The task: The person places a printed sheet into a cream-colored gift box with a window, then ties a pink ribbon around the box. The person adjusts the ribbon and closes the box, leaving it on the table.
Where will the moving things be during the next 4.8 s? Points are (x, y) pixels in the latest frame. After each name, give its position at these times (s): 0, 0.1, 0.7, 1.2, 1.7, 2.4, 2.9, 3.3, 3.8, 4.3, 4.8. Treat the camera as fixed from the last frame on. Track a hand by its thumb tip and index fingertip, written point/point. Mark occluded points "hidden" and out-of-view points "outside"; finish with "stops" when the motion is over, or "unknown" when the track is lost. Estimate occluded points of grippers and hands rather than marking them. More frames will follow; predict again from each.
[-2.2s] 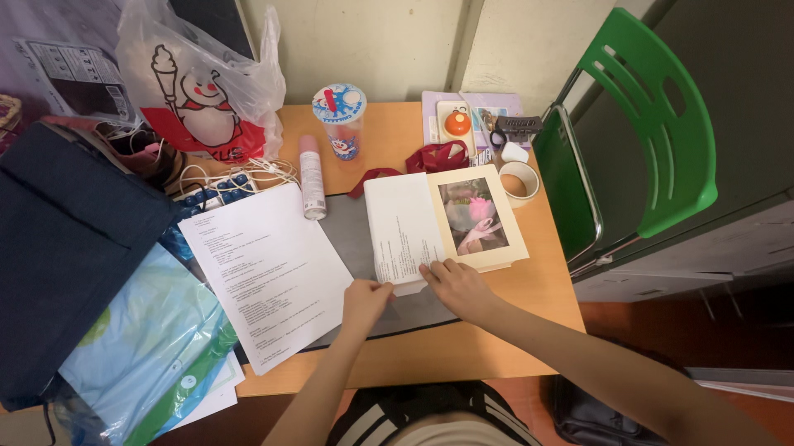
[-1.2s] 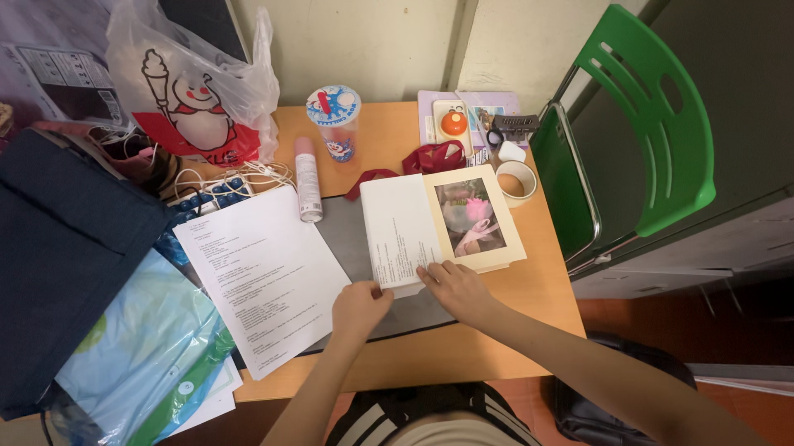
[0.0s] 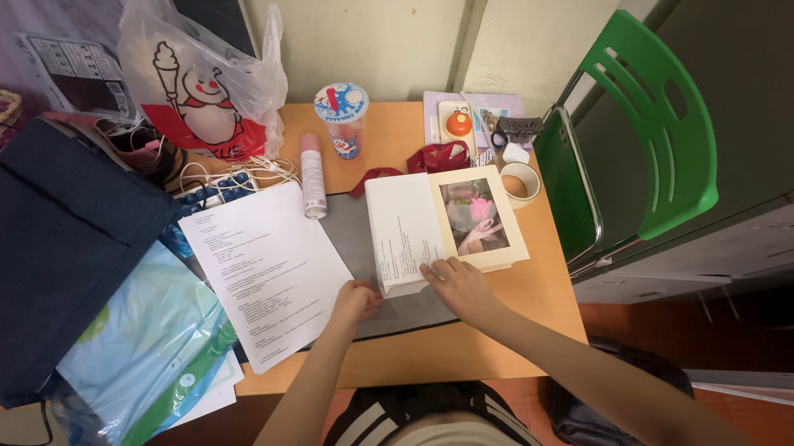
left hand: (368, 298)/(369, 284) (373, 301)/(368, 285) (389, 295)/(374, 293) (385, 298)/(378, 302) (384, 299)/(385, 293) (364, 277)/(372, 276) (392, 261)/(389, 256) (409, 269)/(376, 252) (417, 275)/(377, 226) (416, 271)/(360, 232) (416, 270)/(380, 233)
right hand: (441, 285)/(426, 266) (441, 284)/(425, 265) (440, 283)/(424, 265) (441, 285)/(425, 266) (440, 284)/(424, 266) (440, 284)/(424, 265) (439, 284)/(422, 266) (443, 287)/(427, 269) (445, 291)/(431, 271) (424, 316)/(415, 301) (415, 301)/(407, 287)

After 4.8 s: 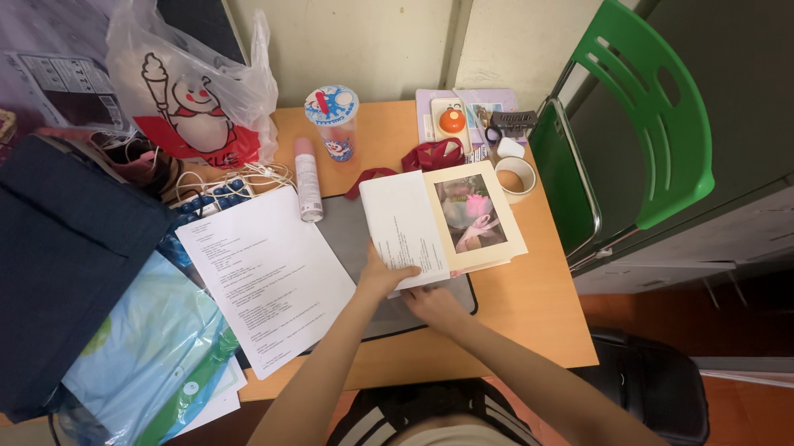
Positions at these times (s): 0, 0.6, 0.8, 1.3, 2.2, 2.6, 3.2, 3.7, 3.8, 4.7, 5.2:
right hand: (417, 300)/(408, 287) (409, 310)/(407, 299) (411, 320)/(401, 303) (388, 307)/(397, 298) (392, 291)/(388, 290) (392, 290)/(389, 294) (396, 286)/(388, 290) (403, 284)/(394, 283) (410, 285)/(400, 286) (386, 298)/(392, 292) (388, 294)/(395, 292)

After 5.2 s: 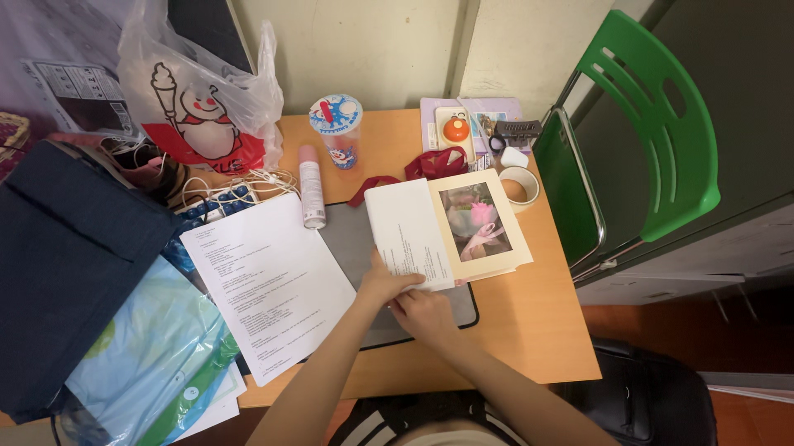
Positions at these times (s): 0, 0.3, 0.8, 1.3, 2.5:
right hand: (392, 301)/(398, 298) (397, 313)/(401, 309) (402, 309)/(395, 300) (404, 308)/(397, 298) (425, 301)/(420, 304)

